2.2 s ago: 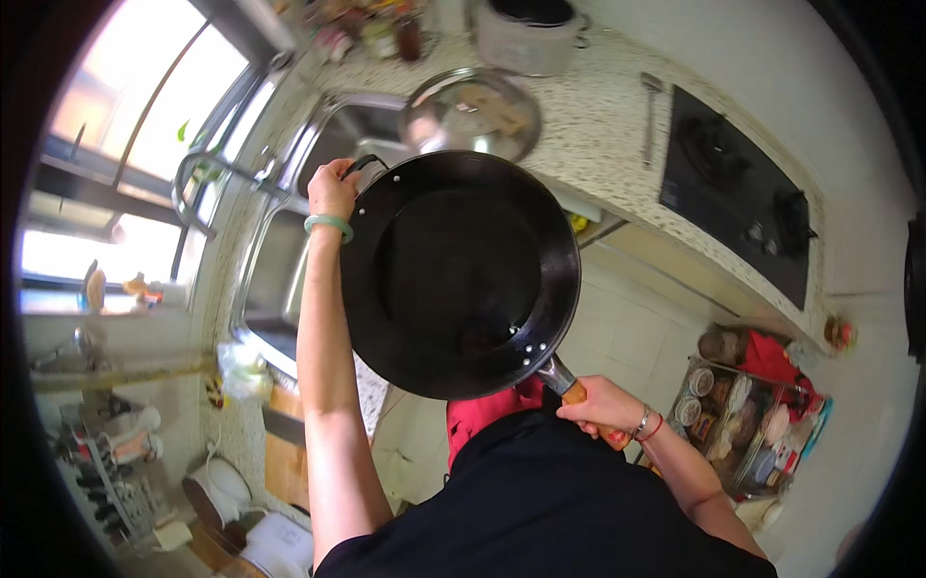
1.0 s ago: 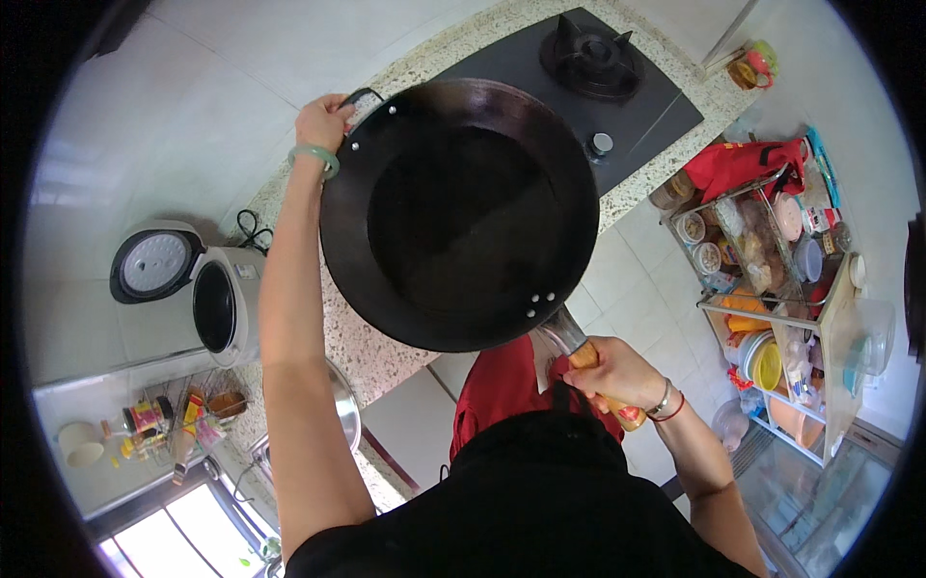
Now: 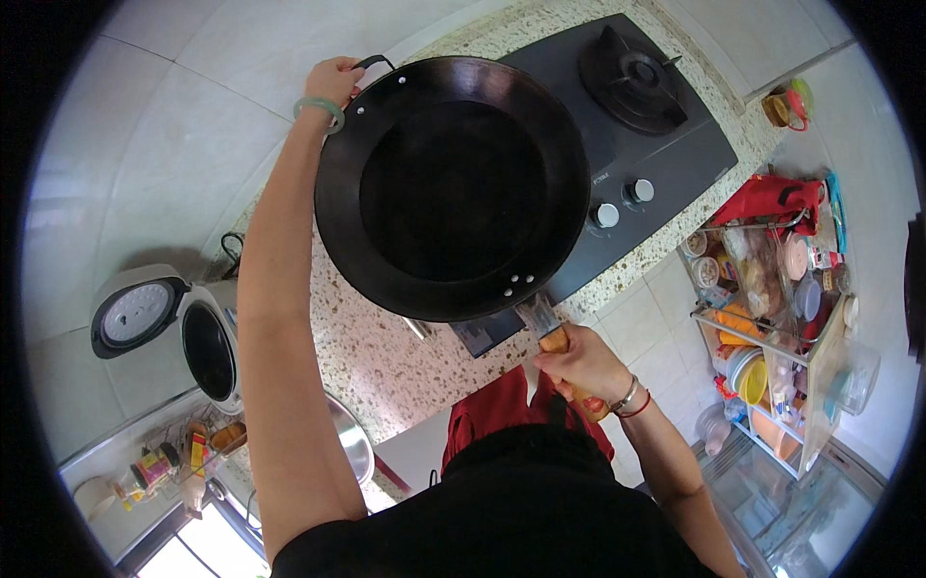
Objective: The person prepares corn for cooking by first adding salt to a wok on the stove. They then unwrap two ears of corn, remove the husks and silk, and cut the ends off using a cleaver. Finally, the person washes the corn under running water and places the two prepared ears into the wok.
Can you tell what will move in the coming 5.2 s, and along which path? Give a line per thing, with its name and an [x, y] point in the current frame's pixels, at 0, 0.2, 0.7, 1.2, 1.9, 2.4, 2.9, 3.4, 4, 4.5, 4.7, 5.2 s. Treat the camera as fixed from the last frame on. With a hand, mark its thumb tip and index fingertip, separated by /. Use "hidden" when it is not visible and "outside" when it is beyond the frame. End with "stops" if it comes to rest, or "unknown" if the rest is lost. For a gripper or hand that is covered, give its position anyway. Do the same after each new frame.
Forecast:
black wok with wooden handle: [451, 189] [450, 185] [456, 179] [453, 170] [443, 166] [434, 176] stops
salt container with green flip lid: [219, 437] [219, 437] [219, 437] [219, 437] [219, 437] [219, 437] [219, 437] [219, 437] [221, 450] [254, 498] [258, 492] [307, 435]
small white salt spoon: hidden hidden hidden hidden hidden hidden hidden hidden hidden [253, 486] [251, 504] [304, 449]
left hand: [361, 69]/[362, 65] [366, 62]/[364, 61] [371, 60]/[365, 58] [373, 55]/[366, 48] [380, 318]/[377, 287] [338, 534]/[330, 508] [242, 490]/[239, 476] [225, 446]/[230, 434] [230, 456]/[239, 446] [276, 507]/[276, 498] [292, 504]/[287, 496] [346, 458]/[341, 446]
right hand: [538, 359]/[552, 363] [532, 355]/[546, 358] [536, 344]/[548, 351] [528, 338]/[541, 341] [534, 299]/[527, 311] [350, 495]/[327, 482] [240, 467]/[244, 464] [227, 441]/[232, 438] unknown

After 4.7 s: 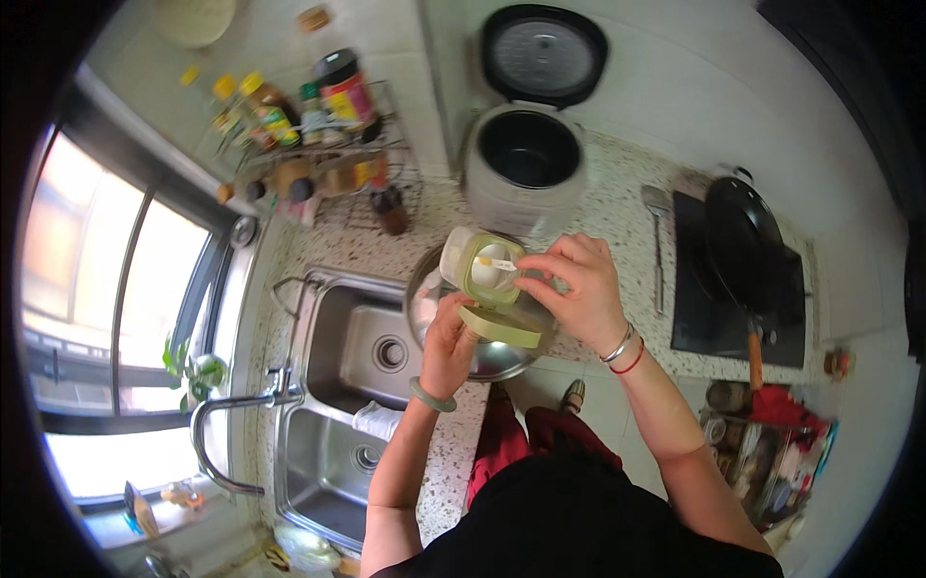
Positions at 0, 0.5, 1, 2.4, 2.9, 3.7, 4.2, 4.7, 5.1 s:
salt container with green flip lid: [482, 269] [676, 271] [731, 264] [730, 253] [736, 255] [765, 274] [747, 266] [659, 253] [442, 268]
small white salt spoon: [498, 264] [704, 274] [770, 268] [784, 240] [786, 265] hidden hidden hidden hidden
left hand: [482, 320]/[483, 310] [666, 315]/[667, 305] [722, 301]/[721, 292] [723, 283]/[721, 277] [726, 284]/[725, 278] [757, 299]/[754, 299] [738, 289]/[733, 289] [641, 283]/[650, 294] [444, 304]/[459, 307]
right hand: [526, 286]/[528, 270] [706, 291]/[718, 285] [772, 282]/[781, 284] [794, 250]/[793, 255] [798, 276]/[795, 282] [776, 280]/[778, 278] [783, 266]/[763, 249] [717, 234]/[674, 227] [511, 246]/[476, 259]

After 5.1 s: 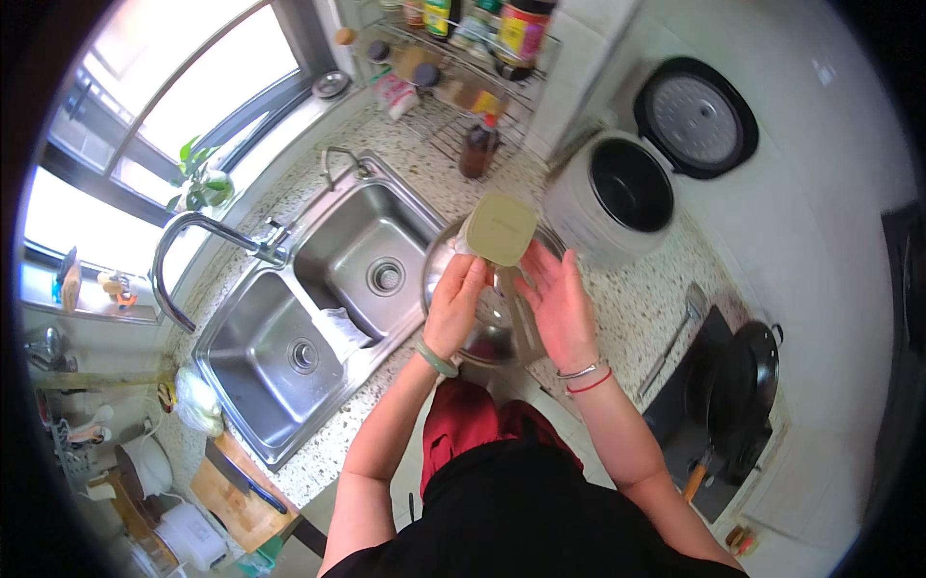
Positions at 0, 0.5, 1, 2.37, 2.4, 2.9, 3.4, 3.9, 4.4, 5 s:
salt container with green flip lid: [499, 230] [431, 131] [449, 125] [451, 125] [451, 125] [451, 125] [451, 125] [451, 125] hidden hidden
left hand: [479, 263]/[489, 274] [416, 153]/[426, 162] [434, 141]/[441, 151] [390, 192]/[416, 188] [384, 203]/[412, 197] [287, 369]/[292, 353] [215, 418]/[215, 405] [191, 399]/[182, 396] [190, 403]/[188, 400] [193, 400]/[192, 398]
right hand: [574, 253]/[531, 243] [458, 147]/[448, 153] [467, 137]/[462, 145] [474, 171]/[450, 175] [472, 176]/[447, 180] [338, 309]/[321, 322] [227, 375]/[227, 383] [192, 383]/[200, 379] [163, 374]/[163, 377] [193, 389]/[197, 383]

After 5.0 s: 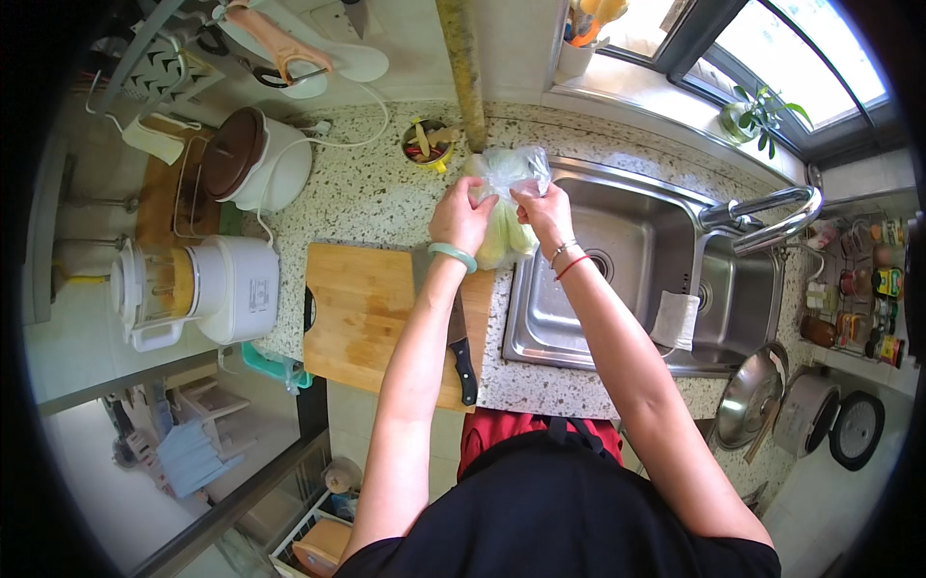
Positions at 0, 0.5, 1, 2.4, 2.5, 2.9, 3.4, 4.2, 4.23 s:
clear plastic bag: [505, 204] [502, 206] [485, 200] [487, 200] [488, 199] [480, 201] [481, 211] [487, 221] [486, 221]
left hand: [485, 196]/[482, 190] [470, 191]/[466, 185] [468, 193]/[467, 189] [461, 215]/[455, 212] [462, 215]/[456, 212] [453, 205]/[444, 204] [451, 200]/[432, 185] [443, 225]/[435, 222] [440, 226]/[431, 222]
right hand: [511, 191]/[515, 189] [560, 195]/[559, 189] [485, 210]/[496, 193] [521, 216]/[523, 213] [500, 212]/[504, 191] [512, 192]/[513, 192] [520, 179]/[535, 160] [476, 238]/[475, 215] [480, 234]/[481, 217]

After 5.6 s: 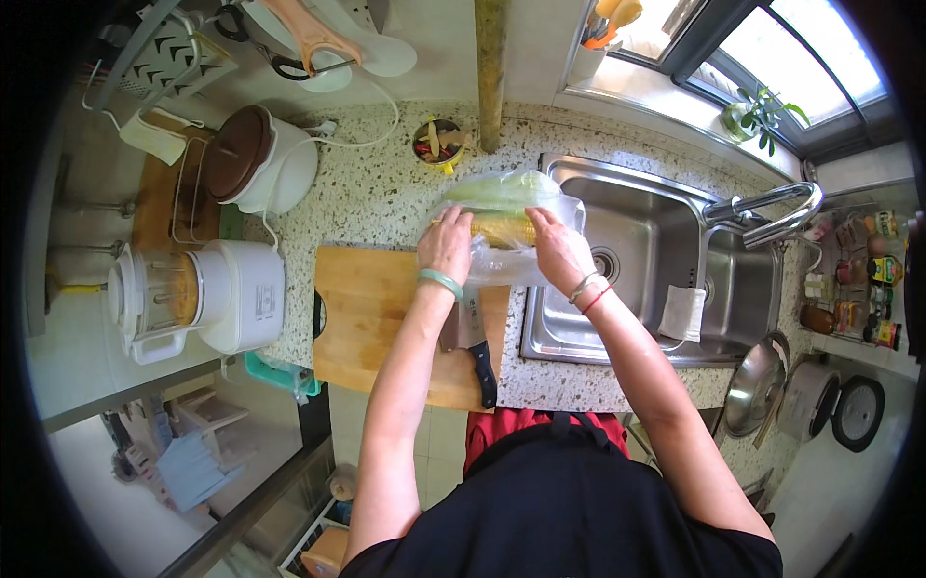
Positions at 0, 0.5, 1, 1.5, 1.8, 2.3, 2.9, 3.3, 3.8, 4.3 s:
partly husked yellow corn ear: [501, 228] [503, 232] [499, 236] [527, 232] [532, 237] [581, 269] [661, 266] [645, 265] [661, 276] [655, 277]
green corn husk leaves: hidden hidden hidden hidden [538, 200] [598, 220] [718, 264] [728, 275] [713, 271] [707, 280]
left hand: [465, 233]/[469, 212] [480, 235]/[485, 224] [472, 247]/[460, 216] [533, 247]/[514, 216] [538, 246]/[517, 205] [549, 202]/[542, 175] [657, 268]/[650, 241] [638, 246]/[651, 250] [669, 290]/[659, 262] [665, 286]/[651, 264]
right hand: [537, 239]/[527, 217] [536, 227]/[530, 186] [538, 223]/[534, 185] [553, 239]/[555, 196] [520, 265]/[562, 182] [597, 306]/[585, 245] [698, 300]/[685, 276] [708, 296]/[690, 296] [675, 284]/[671, 285] [687, 292]/[676, 288]

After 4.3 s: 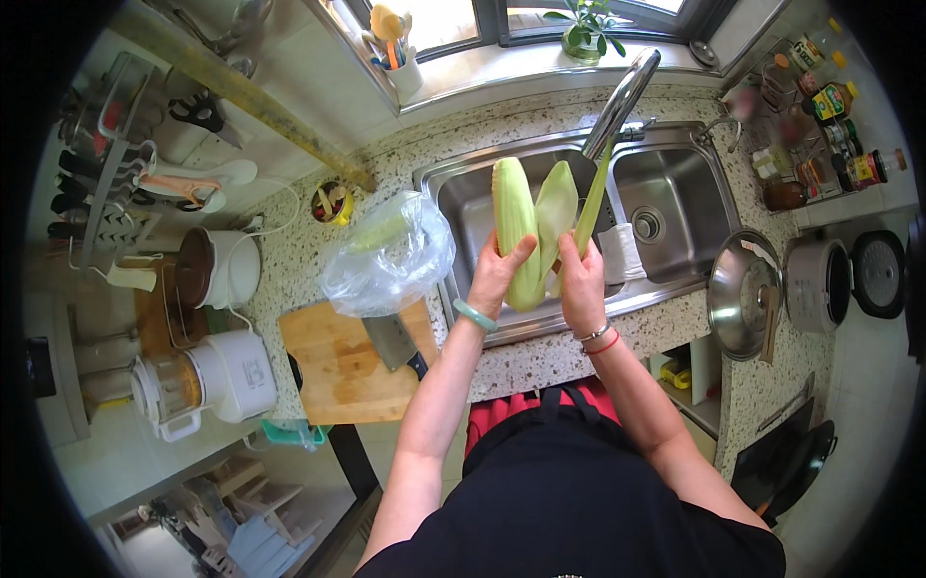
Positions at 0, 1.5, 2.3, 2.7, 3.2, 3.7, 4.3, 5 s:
clear plastic bag: [388, 256] [388, 256] [388, 256] [388, 256] [388, 256] [383, 255] [396, 238] [397, 256]
partly husked yellow corn ear: [517, 234] [505, 245] [498, 266] stops
corn ear in green husk: [378, 231] [378, 231] [378, 231] [378, 231] [378, 231] [378, 231] [388, 228] [397, 244]
green corn husk leaves: [584, 211] [586, 231] [581, 233] [581, 231] [551, 214] [419, 235] [422, 199] [445, 208]
left hand: [531, 237]/[524, 223] [488, 223]/[524, 231] [512, 263]/[484, 256] [516, 288]/[486, 259] [526, 259]/[522, 260] [370, 273]/[369, 268] [402, 225]/[396, 201] [386, 252]/[385, 223]
right hand: [564, 233]/[556, 233] [568, 234]/[561, 240] [565, 233]/[563, 238] [565, 236]/[565, 239] [530, 222]/[531, 224] [428, 254]/[416, 257] [423, 216]/[416, 205] [436, 220]/[439, 223]

